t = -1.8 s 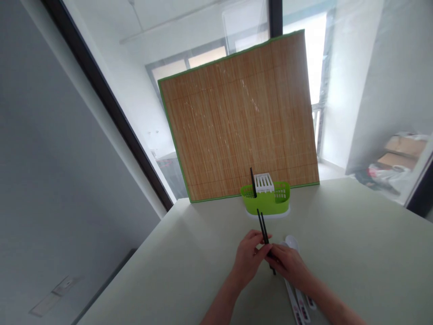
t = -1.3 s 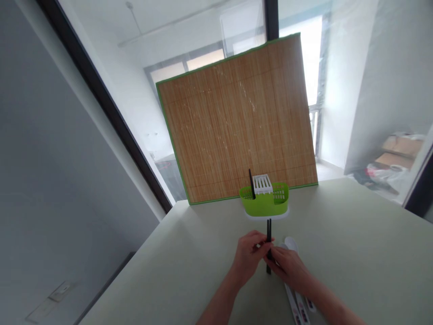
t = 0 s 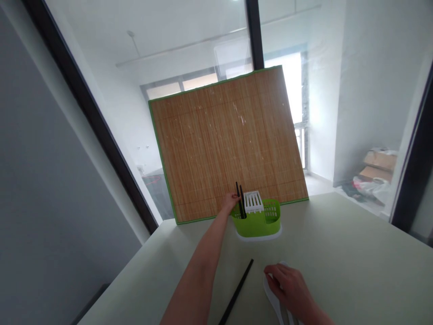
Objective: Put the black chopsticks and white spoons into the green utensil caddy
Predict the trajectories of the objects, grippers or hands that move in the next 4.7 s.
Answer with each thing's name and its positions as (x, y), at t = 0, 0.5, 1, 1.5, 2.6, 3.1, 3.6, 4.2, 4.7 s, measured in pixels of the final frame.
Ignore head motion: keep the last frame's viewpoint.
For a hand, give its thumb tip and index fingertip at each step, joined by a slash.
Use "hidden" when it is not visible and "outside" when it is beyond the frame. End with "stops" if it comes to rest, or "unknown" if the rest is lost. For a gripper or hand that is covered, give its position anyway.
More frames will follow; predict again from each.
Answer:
pair of black chopsticks: (237, 292) (237, 292) (237, 292) (237, 292) (250, 271) (249, 285) (240, 262) (236, 198) (240, 203)
left hand: (242, 197)/(240, 198) (245, 202)/(242, 204) (248, 195)/(247, 197) (229, 213)/(229, 210) (242, 299)/(244, 296) (248, 293)/(251, 290) (242, 272)/(243, 270) (239, 199)/(235, 201) (245, 207)/(240, 210)
right hand: (270, 277)/(266, 276) (271, 277)/(266, 277) (271, 275)/(267, 276) (271, 276)/(267, 276) (247, 266)/(246, 271) (243, 279)/(245, 285) (250, 271)/(248, 272) (286, 260)/(282, 256) (284, 261)/(280, 258)

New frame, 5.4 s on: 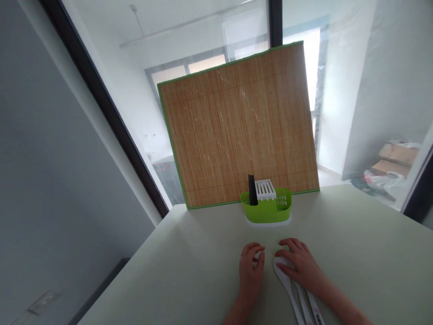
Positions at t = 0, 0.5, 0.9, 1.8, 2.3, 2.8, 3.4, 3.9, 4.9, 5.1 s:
white spoon: (290, 292) (290, 289) (281, 269) (246, 192) (248, 195) (248, 195) (248, 195) (248, 195) hidden hidden
white spoon: (300, 296) (300, 296) (300, 296) (300, 296) (300, 296) (300, 296) (292, 287) (254, 226) (247, 194) (248, 194)
left hand: (261, 254)/(265, 251) (277, 263)/(277, 257) (275, 247)/(276, 251) (244, 187)/(242, 188) (241, 191)/(237, 188) (257, 247)/(257, 238) (285, 265)/(287, 264) (250, 218)/(249, 218) (245, 194)/(243, 196) (244, 195)/(243, 196)
right hand: (281, 264)/(276, 257) (281, 251)/(278, 251) (288, 248)/(281, 244) (291, 245)/(288, 247) (287, 252)/(285, 250) (288, 254)/(288, 255) (291, 259)/(284, 249) (296, 249)/(291, 247) (297, 249)/(298, 254) (297, 250)/(298, 255)

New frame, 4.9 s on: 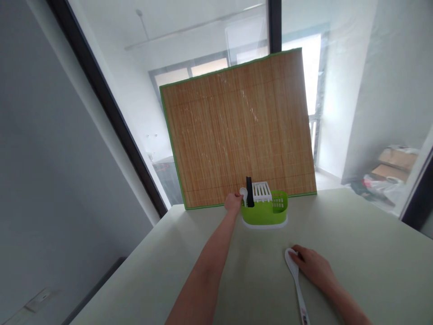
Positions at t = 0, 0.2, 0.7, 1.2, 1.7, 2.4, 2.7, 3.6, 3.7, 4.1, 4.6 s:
white spoon: (297, 282) (297, 282) (297, 282) (270, 256) (266, 263) (238, 202) (241, 191) (243, 196) (244, 196) (244, 196) hidden
left hand: (242, 196)/(241, 198) (242, 197)/(241, 198) (264, 245)/(266, 249) (265, 258)/(265, 248) (264, 258)/(266, 259) (238, 202)/(239, 203) (239, 189)/(239, 191) (241, 193)/(238, 196) (241, 191)/(238, 195) (243, 193)/(239, 196) (240, 209)/(240, 209)
right hand: (293, 252)/(293, 257) (292, 253)/(294, 258) (289, 251)/(289, 256) (274, 241)/(269, 235) (270, 253)/(262, 243) (278, 255)/(272, 252) (274, 255)/(271, 256) (272, 256)/(269, 257) stops

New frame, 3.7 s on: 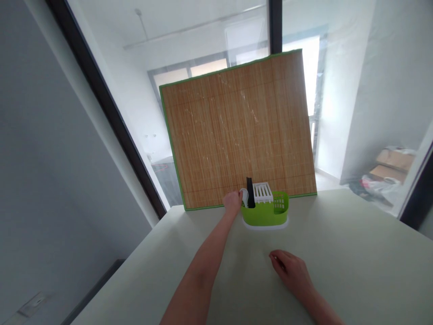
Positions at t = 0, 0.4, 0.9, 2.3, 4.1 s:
green utensil caddy: (265, 209) (265, 209) (265, 209) (259, 211) (332, 196)
bunch of white spoons: hidden hidden (245, 197) (243, 198) (314, 183)
bunch of black chopsticks: (250, 193) (250, 193) (250, 193) (248, 194) (317, 178)
left hand: (242, 192)/(238, 196) (243, 194)/(239, 196) (241, 210)/(241, 210) (260, 281)/(257, 285) (258, 276)/(254, 281)
right hand: (273, 257)/(270, 259) (273, 257)/(270, 259) (273, 259)/(269, 261) (257, 201)/(267, 189) (338, 183)/(354, 173)

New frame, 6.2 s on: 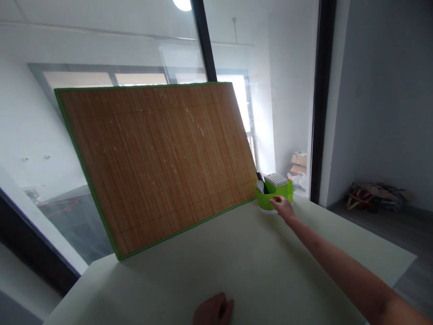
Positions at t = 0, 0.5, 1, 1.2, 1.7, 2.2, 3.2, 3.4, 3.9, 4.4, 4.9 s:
green utensil caddy: (274, 193) (274, 195) (270, 199) (264, 204) (241, 237) (235, 241) (241, 237) stops
bunch of white spoons: (261, 187) (262, 187) (256, 190) (249, 196) (222, 227) (213, 235) (214, 233) (214, 231) (215, 232) (211, 228) (118, 317)
bunch of black chopsticks: (262, 182) (263, 183) (258, 186) (251, 191) (226, 218) (220, 225) stops
right hand: (269, 199)/(268, 199) (273, 189)/(282, 184) (269, 193)/(283, 189) (263, 199)/(277, 194) (241, 229)/(259, 221) (235, 236)/(254, 227) (250, 252)/(258, 234) (251, 252)/(257, 236) (253, 254)/(251, 245) (252, 256)/(248, 249) (250, 260)/(247, 254)

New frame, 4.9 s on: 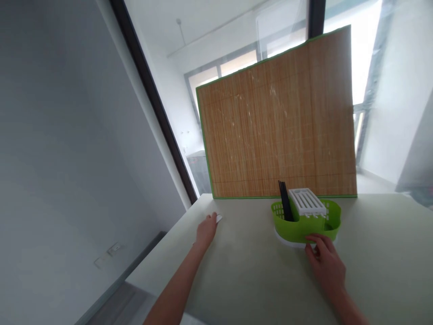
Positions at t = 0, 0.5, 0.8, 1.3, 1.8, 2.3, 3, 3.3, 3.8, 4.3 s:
bunch of white spoons: (215, 220) (181, 250) (185, 250) (182, 257) stops
bunch of black chopsticks: (286, 201) (286, 201) (286, 201) (286, 201) (265, 197) (238, 191) (227, 234) (182, 222) (166, 250) (165, 254)
left hand: (220, 219)/(217, 217) (198, 243)/(187, 234) (198, 243)/(186, 236) (272, 197)/(269, 196) unknown
right hand: (309, 245)/(307, 239) (303, 248)/(301, 243) (303, 248)/(300, 244) (310, 244)/(308, 242) (314, 240)/(320, 230) (317, 240)/(326, 228) (314, 241)/(327, 229) (314, 240)/(325, 229) stops

